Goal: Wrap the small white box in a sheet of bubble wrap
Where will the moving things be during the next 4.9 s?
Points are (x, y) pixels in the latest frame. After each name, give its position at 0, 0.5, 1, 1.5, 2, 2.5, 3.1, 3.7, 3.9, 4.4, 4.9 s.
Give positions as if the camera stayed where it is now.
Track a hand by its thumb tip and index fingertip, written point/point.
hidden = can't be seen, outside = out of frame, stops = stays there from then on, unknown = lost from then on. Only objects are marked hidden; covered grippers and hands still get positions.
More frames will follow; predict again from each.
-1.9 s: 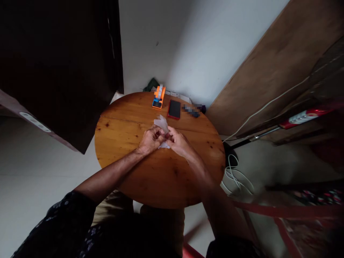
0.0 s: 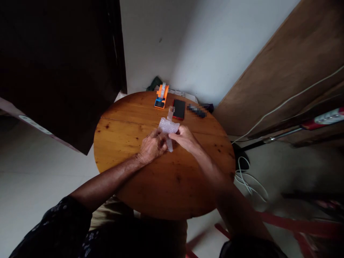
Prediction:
bubble wrap sheet: (168, 130) (168, 146) (168, 141) (164, 140) (164, 145) (164, 146) (165, 146) (163, 146) (163, 146) (162, 146) (160, 146)
left hand: (164, 143)/(165, 141) (160, 145)/(164, 139) (165, 152)/(167, 139) (165, 147)/(166, 136) (166, 148)/(168, 132) (165, 145)/(166, 130) (166, 147)/(168, 130) (167, 143)/(167, 130) (167, 142)/(166, 130) (163, 141)/(163, 129) (164, 140)/(163, 131)
right hand: (168, 135)/(166, 133) (167, 153)/(165, 144) (168, 142)/(167, 140) (169, 145)/(167, 136) (170, 141)/(169, 141) (170, 140)/(170, 143) (171, 135)/(170, 138) (168, 140)/(167, 139) (169, 139)/(166, 140) (169, 142)/(162, 141) (165, 146)/(161, 143)

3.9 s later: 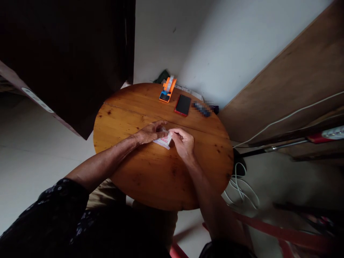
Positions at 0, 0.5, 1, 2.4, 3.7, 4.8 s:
left hand: (168, 135)/(168, 124) (164, 133)/(166, 122) (166, 132)/(165, 124) (162, 132)/(165, 122) (155, 120)/(155, 115) (163, 132)/(163, 124)
right hand: (171, 131)/(168, 133) (170, 134)/(163, 133) (166, 139)/(162, 135) (168, 132)/(167, 130) (187, 128)/(185, 129) (166, 138)/(163, 136)

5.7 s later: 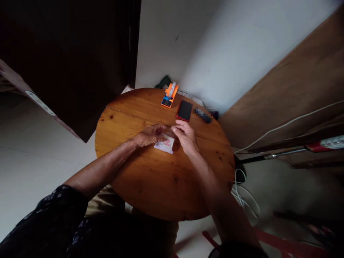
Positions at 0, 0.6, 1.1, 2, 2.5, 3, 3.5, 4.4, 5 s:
bubble wrap sheet: (164, 143) (164, 145) (165, 144) (164, 144) (167, 144) (171, 143) (174, 141) (170, 137) (170, 136)
small white box: (165, 144) (164, 145) (165, 144) (164, 144) (168, 147) (170, 147) (173, 149) (168, 146) (165, 144)
left hand: (166, 140)/(168, 131) (166, 139)/(167, 132) (165, 138)/(167, 132) (165, 137)/(166, 131) (171, 147)/(172, 129) (171, 149)/(171, 127) (173, 147)/(176, 131) (163, 130)/(162, 126) (161, 134)/(162, 130)
right hand: (172, 128)/(174, 123) (170, 139)/(164, 136) (173, 137)/(167, 135) (169, 141)/(168, 140) (180, 130)/(178, 131) (176, 133)/(177, 127) (182, 128)/(183, 124) (182, 131)/(181, 135) (183, 130)/(181, 131)

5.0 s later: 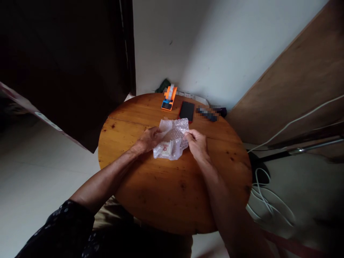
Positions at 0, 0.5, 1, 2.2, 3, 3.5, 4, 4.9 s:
bubble wrap sheet: (171, 140) (170, 141) (165, 154) (170, 150) (164, 153) (164, 153) (164, 153) (169, 140)
small white box: (166, 149) (166, 149) (166, 149) hidden (206, 144) (173, 140) (168, 145) (168, 146)
left hand: (162, 138)/(163, 135) (154, 131)/(158, 125) (160, 144)/(159, 147) (164, 154)/(169, 139) (158, 144)/(165, 137) (155, 140)/(163, 137) (155, 138)/(162, 135) (164, 150)/(165, 139)
right hand: (185, 132)/(183, 134) (186, 134)/(185, 127) (172, 165)/(175, 171) (188, 137)/(184, 128) (206, 143)/(205, 131) (175, 146)/(174, 133) (175, 151)/(173, 136) (180, 145)/(179, 148)

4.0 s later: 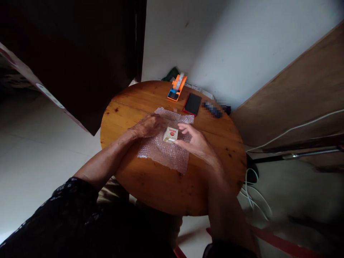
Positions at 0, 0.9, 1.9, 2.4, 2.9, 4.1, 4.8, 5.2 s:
bubble wrap sheet: (166, 142) (174, 129) (174, 133) (174, 127) (172, 127) (177, 133) stops
left hand: (159, 126)/(166, 124) (168, 138)/(170, 128) (169, 133)/(167, 130) (169, 131)/(167, 128) (154, 128)/(156, 125) (170, 137)/(172, 136) (172, 142)/(174, 139) (171, 142)/(175, 141)
right hand: (177, 141)/(177, 126) (184, 136)/(182, 139) (179, 133)/(177, 130) (167, 143)/(167, 139) (166, 140)/(163, 134) (180, 137)/(176, 131) (183, 143)/(184, 147) (183, 137)/(187, 142)

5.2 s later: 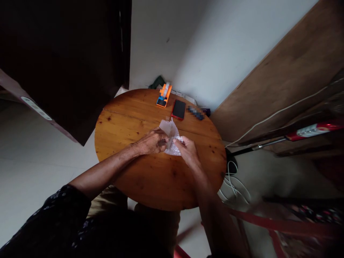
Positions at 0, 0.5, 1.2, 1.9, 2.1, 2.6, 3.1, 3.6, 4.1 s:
bubble wrap sheet: (170, 137) (166, 134) (164, 135) (165, 134) (166, 134) (168, 132) (162, 145) (162, 145) (161, 141)
left hand: (163, 145)/(168, 144) (164, 146)/(167, 138) (164, 142)/(163, 138) (163, 143)/(166, 141) (163, 143)/(167, 141) (163, 143)/(167, 139) (156, 142)/(163, 138) (153, 150)/(162, 140) (160, 142)/(159, 140)
right hand: (174, 140)/(177, 144) (170, 136)/(169, 139) (174, 139)/(173, 129) (175, 135)/(174, 127) (174, 133)/(176, 128) (169, 133)/(169, 131) (168, 148)/(168, 146) (168, 148)/(165, 145) (164, 144)/(162, 140)

